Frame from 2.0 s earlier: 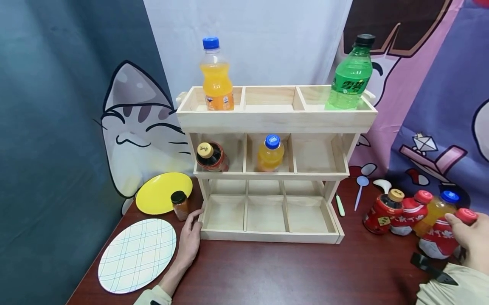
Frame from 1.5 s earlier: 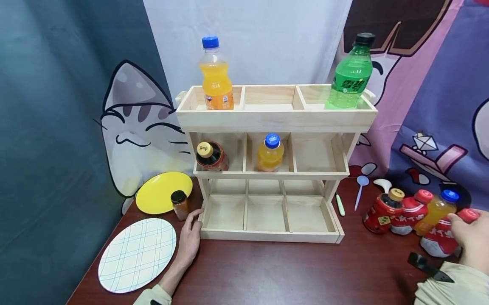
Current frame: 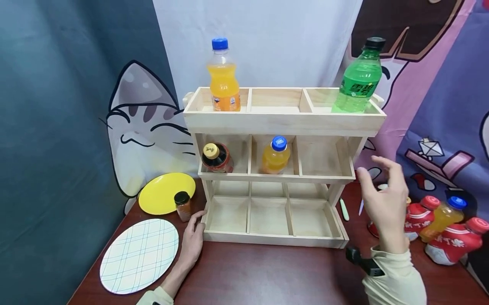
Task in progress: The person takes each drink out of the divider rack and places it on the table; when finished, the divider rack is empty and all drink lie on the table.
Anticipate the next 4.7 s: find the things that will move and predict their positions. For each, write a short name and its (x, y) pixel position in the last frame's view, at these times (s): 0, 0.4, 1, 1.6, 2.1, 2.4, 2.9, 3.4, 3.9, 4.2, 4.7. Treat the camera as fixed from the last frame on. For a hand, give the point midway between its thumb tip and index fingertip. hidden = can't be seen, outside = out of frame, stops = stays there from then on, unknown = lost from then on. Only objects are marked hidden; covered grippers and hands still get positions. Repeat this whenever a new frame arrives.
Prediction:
small orange soda bottle with blue cap: (276, 157) (276, 157) (276, 157) (277, 157) (279, 162) (279, 162) (279, 162) (283, 162) (280, 188) (281, 193) (302, 206)
right hand: (369, 164) (319, 163) (281, 158) (274, 152) (273, 157) (271, 156) (274, 157) (283, 154) (283, 164) (278, 169) (296, 185)

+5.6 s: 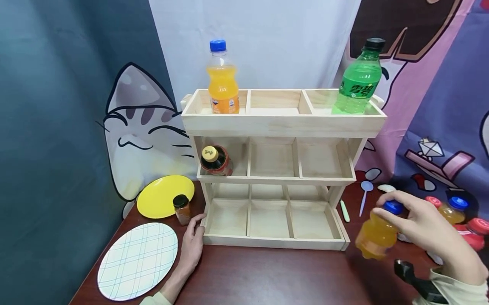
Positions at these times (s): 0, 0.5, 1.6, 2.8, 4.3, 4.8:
small orange soda bottle with blue cap: (380, 232) (418, 238) (432, 237) (423, 235) stops
right hand: (379, 210) (416, 220) (437, 216) (396, 169) (244, 169) (218, 164)

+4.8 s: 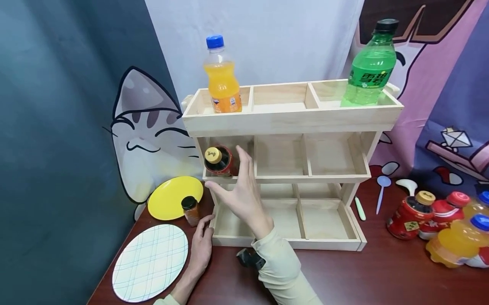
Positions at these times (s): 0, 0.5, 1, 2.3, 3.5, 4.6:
dark tea bottle with red label and yellow cap: (220, 162) (219, 162) (217, 167) (228, 177) (241, 206) (330, 237)
right hand: (221, 166) (215, 164) (212, 167) (221, 169) (235, 199) (329, 226)

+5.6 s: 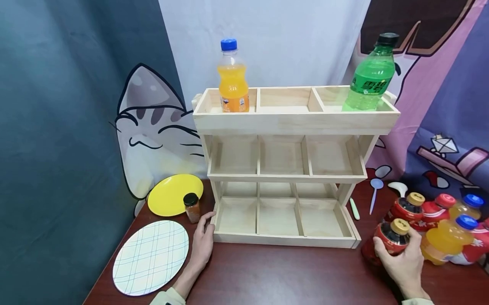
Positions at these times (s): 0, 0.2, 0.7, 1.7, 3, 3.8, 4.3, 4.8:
dark tea bottle with red label and yellow cap: (388, 241) (398, 239) (407, 234) (415, 235) (373, 293) stops
small orange soda bottle with blue cap: (233, 81) (233, 81) (233, 81) (233, 81) (233, 81) (234, 81) (235, 81) (235, 59)
right hand: (393, 235) (402, 231) (414, 227) (424, 226) (296, 73) (221, 68) (217, 69) (215, 37)

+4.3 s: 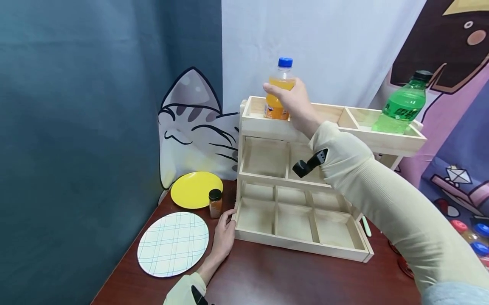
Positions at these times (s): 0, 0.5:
small orange soda bottle with blue cap: (280, 92) (288, 74)
right hand: (271, 81) (281, 55)

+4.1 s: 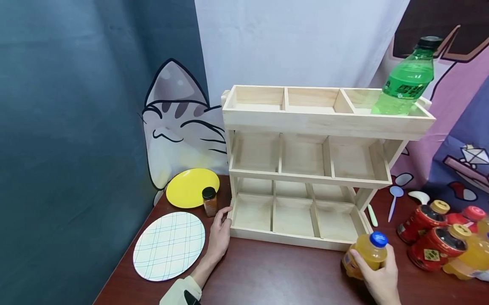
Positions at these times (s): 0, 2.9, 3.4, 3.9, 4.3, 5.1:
small orange soda bottle with blue cap: (366, 256) hidden outside stops

